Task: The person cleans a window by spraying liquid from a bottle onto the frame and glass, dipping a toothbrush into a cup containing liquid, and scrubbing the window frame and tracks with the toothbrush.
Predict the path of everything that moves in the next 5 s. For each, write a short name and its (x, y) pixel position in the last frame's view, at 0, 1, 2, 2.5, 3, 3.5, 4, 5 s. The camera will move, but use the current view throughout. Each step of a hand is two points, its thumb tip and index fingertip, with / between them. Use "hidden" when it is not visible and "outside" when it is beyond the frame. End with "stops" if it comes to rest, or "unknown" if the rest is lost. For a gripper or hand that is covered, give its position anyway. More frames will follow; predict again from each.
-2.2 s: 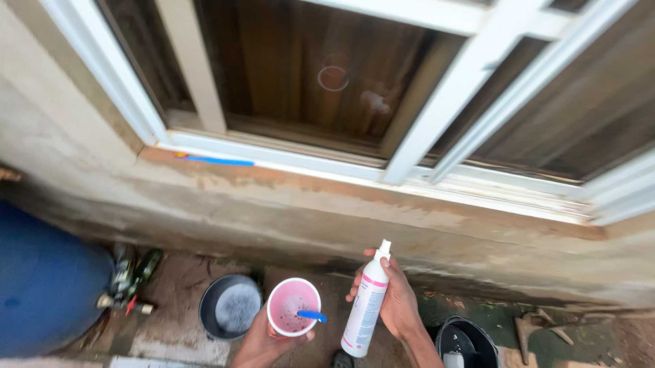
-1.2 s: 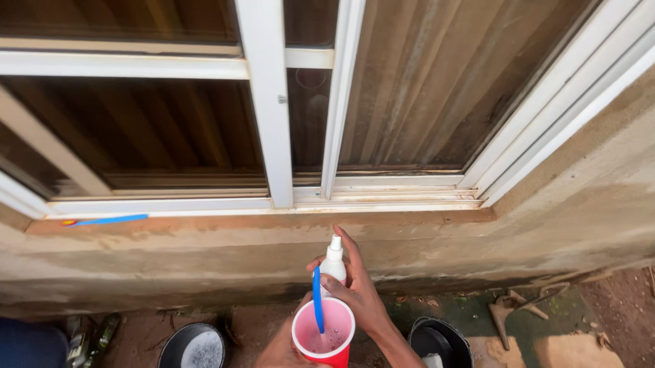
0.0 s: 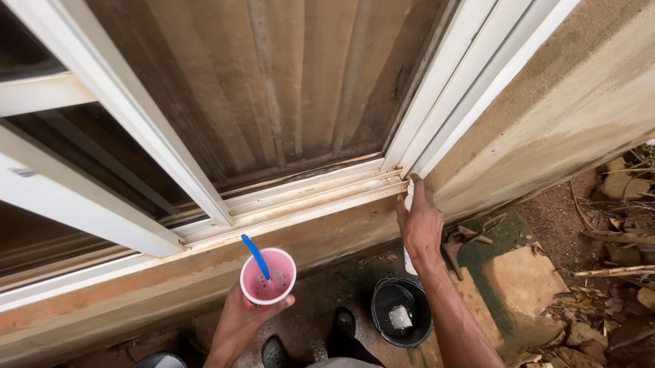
white spray bottle: (410, 230) (408, 225) (302, 258) (392, 236) (362, 277) (148, 365) outside outside
red plastic cup: (268, 277) (295, 252) (211, 290) (246, 301) (278, 287) outside outside outside
blue toothbrush: (257, 259) (285, 232) (194, 276) (227, 290) (266, 269) outside outside outside
left hand: (290, 300)/(272, 271) (319, 276)/(300, 249) (244, 302)/(224, 286) (278, 310)/(255, 296) (308, 306)/(285, 282) outside outside outside
right hand: (401, 195)/(414, 174) (400, 196)/(419, 163) (276, 237)/(275, 201) (377, 214)/(387, 180) (352, 247)/(364, 215) (120, 345)/(113, 292) outside outside

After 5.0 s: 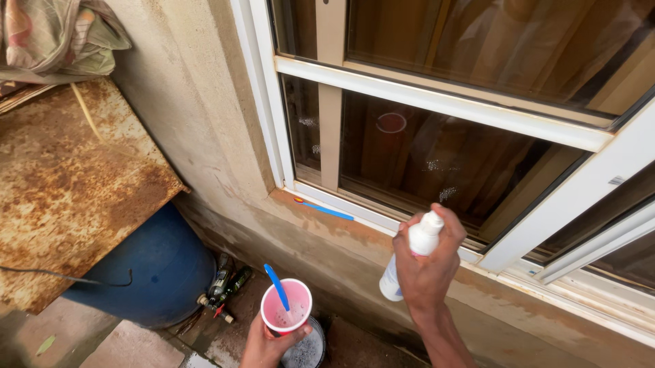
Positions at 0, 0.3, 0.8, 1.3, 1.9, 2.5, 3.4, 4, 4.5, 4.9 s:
white spray bottle: (408, 258) (451, 288) (354, 289) (475, 358) outside (455, 366) (400, 359) (376, 321) (286, 172) (273, 194)
red plastic cup: (286, 307) (274, 275) (294, 282) (274, 289) (321, 317) (306, 303) (285, 308) (266, 300) (228, 269) (218, 263)
blue toothbrush: (277, 288) (269, 258) (295, 264) (273, 272) (320, 295) (303, 283) (285, 288) (267, 280) (225, 249) (215, 244)
left hand: (307, 329)/(294, 299) (290, 299)/(284, 273) (299, 309)/(301, 280) (282, 318)/(283, 283) (329, 348)/(329, 304) (319, 333)/(313, 302) (292, 338)/(294, 306) (271, 330)/(275, 299) (235, 296)/(238, 261) (228, 288)/(227, 255)
right hand: (397, 230)/(434, 204) (459, 254)/(510, 242) (365, 259)/(399, 247) (502, 327)/(570, 352) (517, 342)/(605, 357) (467, 325)/(523, 324) (418, 322)/(458, 318) (383, 291)/(419, 276) (280, 139)/(292, 109) (270, 167)/(275, 140)

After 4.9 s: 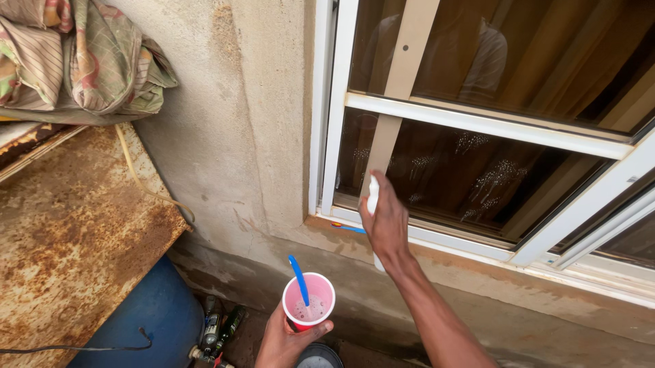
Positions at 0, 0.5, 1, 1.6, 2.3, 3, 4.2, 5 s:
white spray bottle: (376, 223) (459, 298) (491, 318) outside (396, 295) (283, 301) outside outside
red plastic cup: (308, 301) (315, 310) (388, 305) (451, 314) (400, 342) (297, 340) outside outside
blue toothbrush: (300, 282) (309, 294) (383, 286) (446, 294) (397, 319) (289, 321) outside outside
blue toothbrush with orange bristles: (351, 228) (351, 228) (351, 228) (351, 228) (351, 228) (356, 230) outside hidden
left hand: (329, 325)/(312, 292) (334, 335)/(320, 306) (406, 333)/(391, 308) (470, 345)/(453, 317) outside/(398, 317) (320, 362)/(302, 326) outside outside
right hand: (365, 197)/(375, 171) (449, 265)/(467, 245) (493, 286)/(517, 273) outside (392, 276)/(382, 255) (371, 240)/(365, 231) outside outside

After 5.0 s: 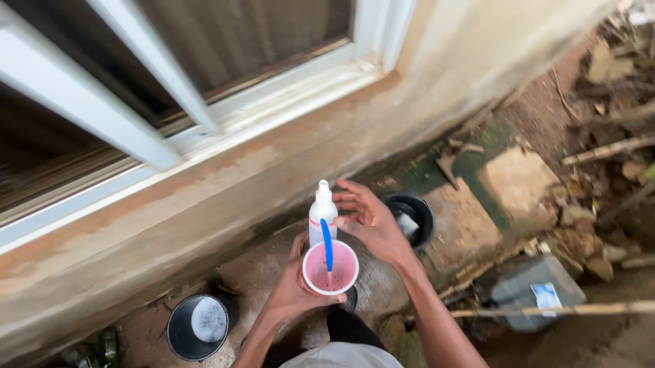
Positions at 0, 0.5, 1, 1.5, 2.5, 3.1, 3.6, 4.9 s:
white spray bottle: (322, 221) (141, 274) (77, 286) (60, 287) outside outside outside outside
red plastic cup: (330, 268) (130, 354) outside outside outside outside outside outside
blue toothbrush: (327, 246) (120, 329) outside outside outside outside outside outside
left hand: (345, 302)/(336, 250) outside/(138, 305) outside outside outside outside outside outside
right hand: (338, 220)/(339, 182) (123, 290)/(138, 219) (69, 254)/(59, 207) (40, 249)/(40, 203) outside outside unknown

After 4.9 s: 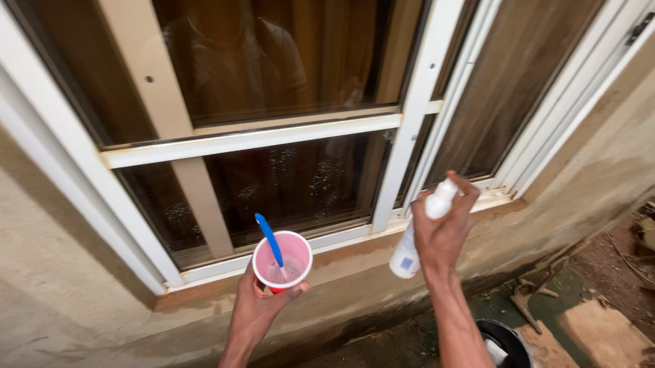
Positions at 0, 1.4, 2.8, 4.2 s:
white spray bottle: (422, 230) (375, 217) (400, 189) (268, 281)
red plastic cup: (281, 261) (387, 265) (418, 233) outside
blue toothbrush: (270, 241) (381, 245) (409, 215) outside
white-framed mesh window screen: (507, 92) (518, 100) hidden hidden
white-framed sliding glass window pane: (287, 121) (287, 121) (483, 104) (508, 132)
left hand: (305, 286)/(281, 252) (409, 291)/(391, 252) (444, 253)/(417, 221) outside/(225, 338)
right hand: (422, 194)/(453, 173) (442, 160)/(450, 157) (553, 139)/(544, 153) (248, 261)/(260, 207)

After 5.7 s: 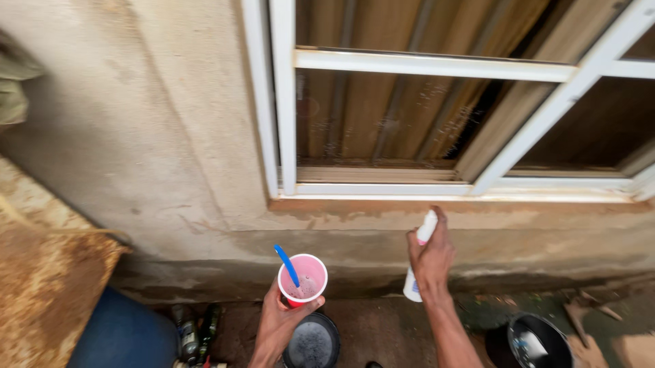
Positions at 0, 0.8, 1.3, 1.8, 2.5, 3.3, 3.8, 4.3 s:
white spray bottle: (420, 258) (531, 235) (524, 231) (486, 231) (373, 228) (376, 226) (375, 231) (358, 166)
red plastic cup: (302, 280) (451, 265) (444, 256) (403, 258) (321, 277) (303, 261) (308, 260) (310, 234)
blue toothbrush: (288, 267) (441, 247) (434, 239) (392, 243) (307, 263) (290, 248) (294, 247) (294, 220)
left hand: (321, 300)/(305, 271) (471, 292)/(449, 258) (468, 277)/(441, 248) (425, 278)/(403, 254) (346, 292)/(320, 268) (329, 276)/(304, 255) (333, 275)/(309, 252) (337, 252)/(311, 229)
right hand: (411, 230)/(433, 205) (518, 211)/(542, 183) (511, 212)/(530, 182) (474, 208)/(491, 183) (358, 207)/(365, 177) (363, 204)/(373, 174) (365, 206)/(378, 180) (346, 132)/(371, 103)

